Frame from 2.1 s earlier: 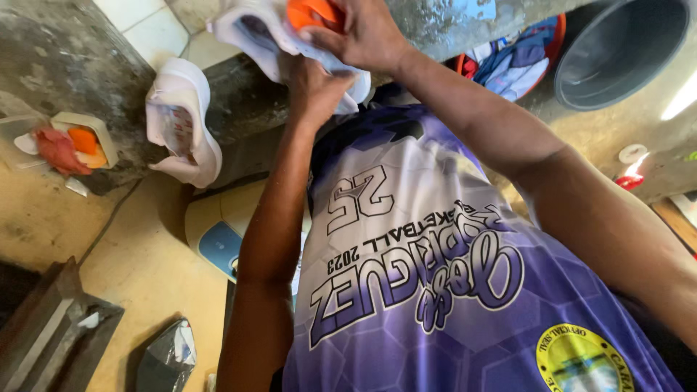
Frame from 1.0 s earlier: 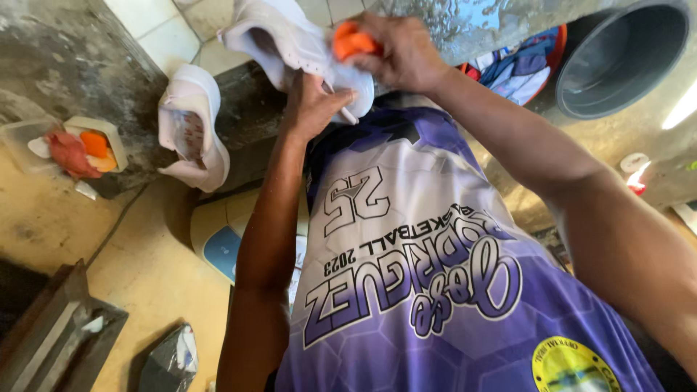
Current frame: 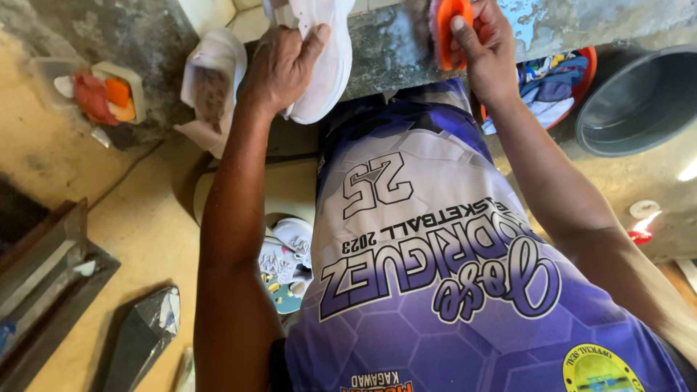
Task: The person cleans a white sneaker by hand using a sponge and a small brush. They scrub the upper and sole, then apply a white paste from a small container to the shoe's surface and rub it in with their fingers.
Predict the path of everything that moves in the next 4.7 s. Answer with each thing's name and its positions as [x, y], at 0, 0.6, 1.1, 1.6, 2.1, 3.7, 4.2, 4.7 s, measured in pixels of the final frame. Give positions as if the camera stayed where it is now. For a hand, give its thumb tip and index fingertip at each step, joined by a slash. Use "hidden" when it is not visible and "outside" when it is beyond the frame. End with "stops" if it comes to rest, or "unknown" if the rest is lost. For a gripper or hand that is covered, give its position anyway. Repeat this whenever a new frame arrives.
white sneaker with patterned insole: [316, 46] [303, 46] [315, 54] [328, 63] [331, 53] [335, 42] [335, 46] [334, 34]
orange scrub brush: [451, 28] [444, 37] [447, 38] [446, 20] [435, 22] hidden [491, 18] [491, 18]
left hand: [322, 34]/[299, 66] [314, 29]/[269, 61] unknown
right hand: [456, 20]/[459, 27] [454, 16]/[459, 23] [454, 16]/[459, 21] [436, 30]/[453, 28] [427, 38]/[448, 31] unknown

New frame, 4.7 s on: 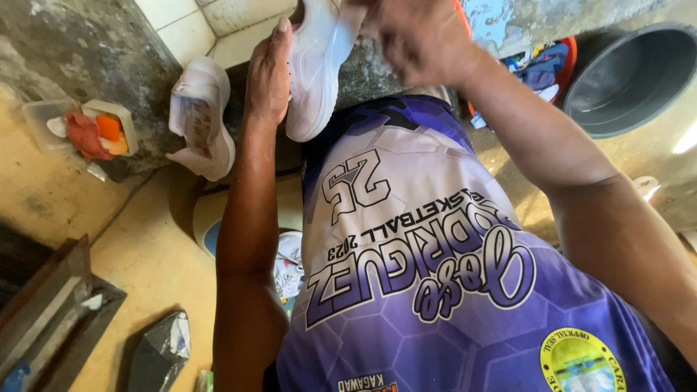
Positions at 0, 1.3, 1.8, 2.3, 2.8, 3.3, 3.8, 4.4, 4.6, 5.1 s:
white sneaker with patterned insole: [318, 60] [322, 59] [327, 55] [324, 39] [319, 53] [311, 52] [313, 47] [324, 38] [322, 36] [308, 46]
left hand: [278, 32]/[298, 37] [275, 30]/[290, 28] [283, 29]/[292, 29] [291, 49]/[298, 38] [338, 92]/[317, 54] [358, 97]/[361, 89] [337, 134]/[313, 121] [265, 106]/[256, 103] [267, 98]/[249, 85] [217, 118]/[201, 101]
right hand: [392, 63]/[368, 53] outside [364, 87]/[326, 54] [364, 56]/outside [345, 99]/outside [386, 18]/[333, 39] [376, 35]/[325, 67] [380, 33]/[326, 53] [380, 28]/[323, 53] [377, 19]/[340, 31]

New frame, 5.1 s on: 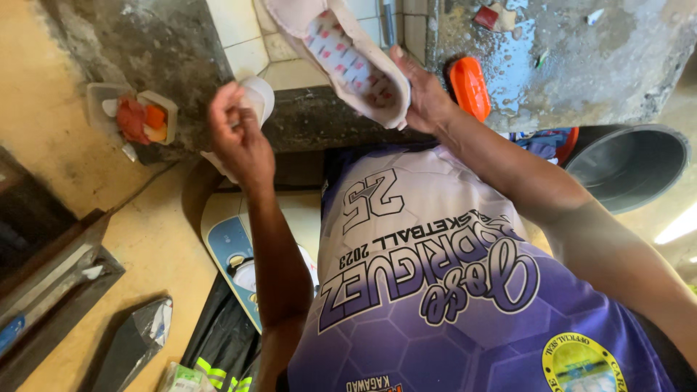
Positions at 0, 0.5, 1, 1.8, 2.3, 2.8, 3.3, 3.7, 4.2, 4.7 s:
white sneaker with patterned insole: [340, 52] [354, 55] [373, 57] [364, 59] [283, 36] [188, 9] outside stops
white sneaker with stained insole: [253, 111] [238, 121] [222, 107] [229, 126] [199, 151] [228, 131] [310, 81] [328, 69] [328, 90] [328, 97]
left hand: [243, 102]/[231, 84] [249, 139]/[241, 139] [214, 108]/[214, 86] [235, 98]/[236, 91] [224, 133]/[225, 115] [246, 123]/[248, 106] [307, 71]/[311, 56] [314, 53]/[321, 38] [326, 53]/[332, 33] [328, 56]/[335, 37]
right hand: [404, 43]/[368, 50] [411, 42]/[380, 53] [440, 50]/[399, 61] [431, 40]/[403, 48] unknown

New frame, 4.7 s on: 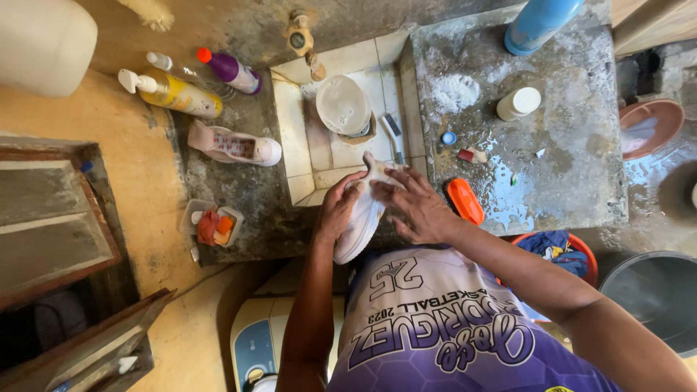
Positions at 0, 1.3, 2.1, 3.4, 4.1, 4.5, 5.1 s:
white sneaker with stained insole: [362, 209] [370, 201] [340, 209] [304, 240] stops
small red and white sachet: [472, 156] hidden [457, 154] [453, 165] [453, 165] hidden hidden
left hand: [361, 188]/[366, 178] [359, 183]/[366, 174] [333, 195]/[335, 184] outside outside outside outside
right hand: [394, 219]/[379, 193] [447, 163]/[446, 143] [465, 158]/[465, 153] [504, 159]/[506, 158] [511, 161]/[510, 160] [403, 55]/[374, 27] outside

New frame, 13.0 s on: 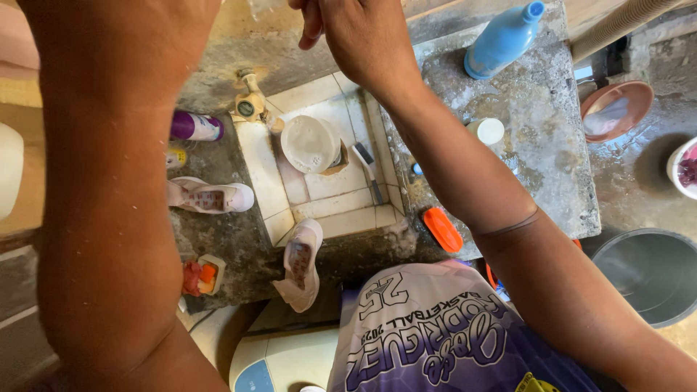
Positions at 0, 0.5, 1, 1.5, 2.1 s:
clear plastic packet of white powder: hidden hidden [140, 12] [293, 107] [264, 200]
right hand: outside/[307, 2] outside/[312, 15] outside [304, 103]/[314, 102] [396, 207]/[398, 198]

